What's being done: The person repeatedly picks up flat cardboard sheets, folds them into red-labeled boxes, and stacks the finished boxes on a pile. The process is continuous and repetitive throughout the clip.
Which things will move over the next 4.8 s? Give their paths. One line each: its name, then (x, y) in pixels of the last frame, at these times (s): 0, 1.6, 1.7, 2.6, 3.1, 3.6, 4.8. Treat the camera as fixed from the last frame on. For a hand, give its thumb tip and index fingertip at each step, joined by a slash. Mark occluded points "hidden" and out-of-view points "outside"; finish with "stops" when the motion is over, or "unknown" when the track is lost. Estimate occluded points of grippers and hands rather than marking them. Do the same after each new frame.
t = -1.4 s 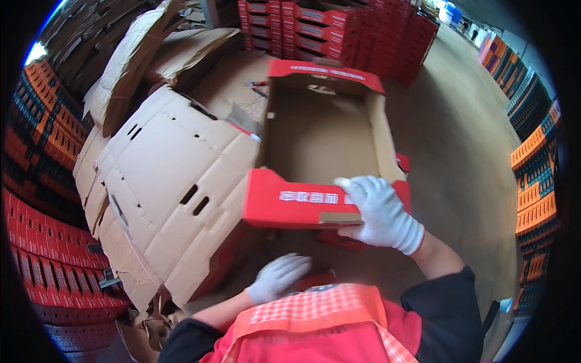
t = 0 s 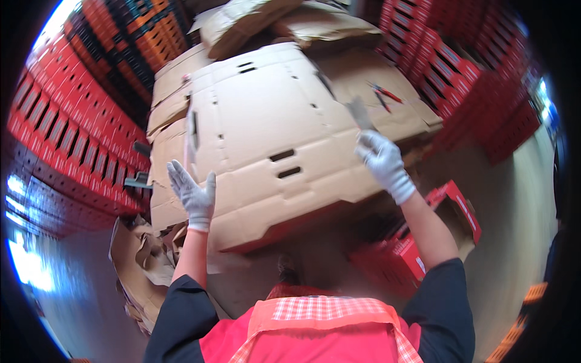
red cardboard tomato box: (271, 132) (244, 122) (244, 126) (249, 121) (208, 110) (190, 132) (237, 99)
left hand: (212, 175)/(177, 164) (212, 155)/(207, 154) (218, 172)/(211, 170) (205, 172)/(208, 162) (283, 189)/(297, 188) (308, 118)/(268, 76) (244, 267)/(173, 181)
right hand: (359, 152)/(362, 139) (320, 119)/(322, 110) (324, 137)/(322, 126) (319, 121)/(317, 112) (286, 79)/(231, 46) (259, 50)/(255, 28) (307, 48)/(298, 41)

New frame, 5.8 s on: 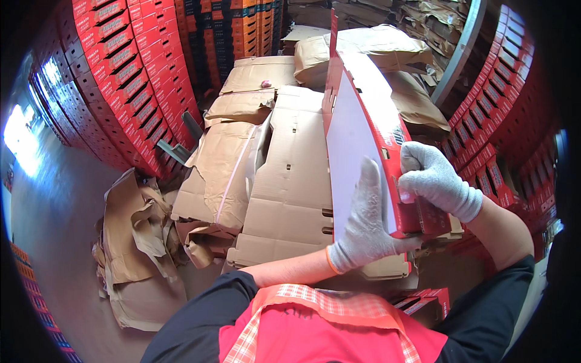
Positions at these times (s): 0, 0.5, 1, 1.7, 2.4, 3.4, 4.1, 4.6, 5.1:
red cardboard tomato box: (368, 150) (366, 150) (346, 153) (330, 189) (338, 223) (345, 187) (337, 210) (340, 216) (340, 188)
left hand: (416, 246)/(379, 161) (415, 248)/(387, 169) (374, 256)/(348, 190) (261, 211)/(279, 200) (251, 281)/(276, 262) (335, 261)/(345, 264) (414, 243)/(387, 195) (432, 221)/(425, 135) (289, 316)/(294, 212)
right hand: (395, 182)/(404, 173) (376, 173)/(374, 163) (326, 106)/(330, 114) (365, 258)/(355, 231) (389, 302)/(374, 277) (407, 191)/(397, 147) (440, 166)/(440, 179) (397, 199)/(396, 178) (414, 202)/(407, 201)

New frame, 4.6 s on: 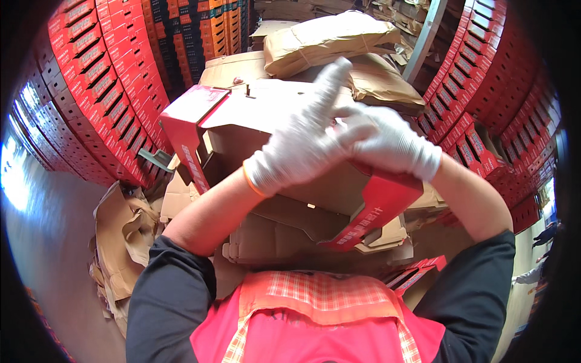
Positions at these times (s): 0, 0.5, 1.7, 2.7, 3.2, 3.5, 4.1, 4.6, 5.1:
red cardboard tomato box: (292, 163) (302, 152) (382, 155) (415, 231) (404, 289) (407, 288) (413, 285) (415, 285) (416, 290)
left hand: (370, 138)/(347, 68) (231, 236)/(236, 148) (413, 235)/(387, 162) (342, 272)/(353, 258) (338, 324)/(349, 322) (336, 329)/(350, 320) (335, 325)/(353, 318) (322, 326)/(332, 322) (221, 284)/(219, 281)
right hand: (343, 138)/(341, 122) (377, 156)/(371, 157) (352, 164)/(350, 147) (372, 276)/(402, 254) (347, 332)/(384, 320) (359, 325)/(390, 312) (366, 319)/(391, 307) (363, 311)/(387, 299) (370, 320)/(391, 311)

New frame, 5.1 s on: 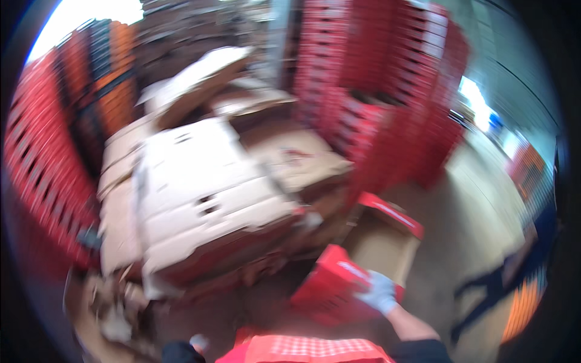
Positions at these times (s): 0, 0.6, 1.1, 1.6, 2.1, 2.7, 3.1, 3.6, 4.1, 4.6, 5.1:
red cardboard tomato box: (374, 250) hidden hidden hidden hidden hidden hidden hidden hidden (339, 231) (339, 231)
red cardboard tomato box: (204, 186) (204, 186) (204, 186) (204, 186) (204, 186) (204, 186) (204, 186) (208, 191) (206, 196) (209, 198) (204, 216)
left hand: (213, 337)/(210, 336) outside (206, 358)/(203, 356) outside (196, 275)/(179, 259) (192, 249)/(172, 239) (197, 243)/(180, 234) (164, 210)/(159, 213) (211, 211)/(193, 203) (184, 243)/(186, 233) (226, 282)/(215, 289)
right hand: (352, 294)/(365, 278) (293, 241)/(290, 213) (225, 198)/(229, 186) (212, 210)/(214, 199) (214, 214)/(213, 202) (225, 215)/(220, 199) (236, 206)/(232, 191) (273, 169)/(278, 160) (229, 211)/(228, 192) (285, 201)/(273, 199) (290, 256)/(281, 255)

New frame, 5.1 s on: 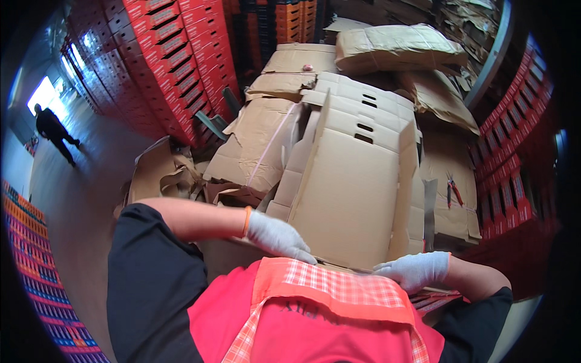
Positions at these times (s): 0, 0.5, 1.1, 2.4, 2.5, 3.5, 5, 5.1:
red cardboard tomato box: (350, 191) (353, 151) (397, 136) (345, 147) (347, 151) (412, 121) (345, 173) (351, 175)
left hand: (313, 263)/(296, 256) (316, 158)/(306, 134) (330, 193)/(339, 194) (430, 164)/(418, 107) (434, 147)/(422, 90) (438, 203)/(454, 137) (252, 161)/(270, 139) (267, 193)/(294, 175)
right hand: (383, 284)/(376, 275) (393, 177)/(396, 166) (447, 135)/(433, 108) (405, 115)/(407, 112) (403, 114)/(405, 107) (477, 137)/(469, 124) (407, 191)/(400, 180) (396, 238)/(383, 216)

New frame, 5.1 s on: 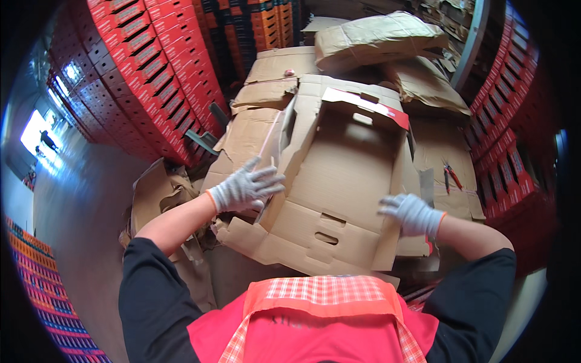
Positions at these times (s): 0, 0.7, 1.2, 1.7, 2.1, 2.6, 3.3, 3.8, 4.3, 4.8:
red cardboard tomato box: (343, 177) (355, 199) (354, 168) (399, 174) (398, 172) (391, 168) (396, 171) (411, 153) (429, 148) (417, 144)
left hand: (261, 206)/(285, 185) (269, 276)/(289, 260) (278, 179)/(292, 183) (358, 226)/(361, 218) (408, 209)/(420, 150) (438, 217)/(429, 162) (371, 142)/(389, 126) (396, 228)/(431, 175) (449, 233)/(429, 149) (421, 235)/(413, 164)
right hand: (397, 233)/(380, 213) (385, 294)/(372, 276) (388, 190)/(393, 178) (389, 183)/(390, 157) (413, 128)/(423, 122) (463, 155)/(469, 167) (433, 144)/(438, 106) (406, 203)/(407, 197) (443, 178)/(457, 171) (366, 149)/(365, 134)

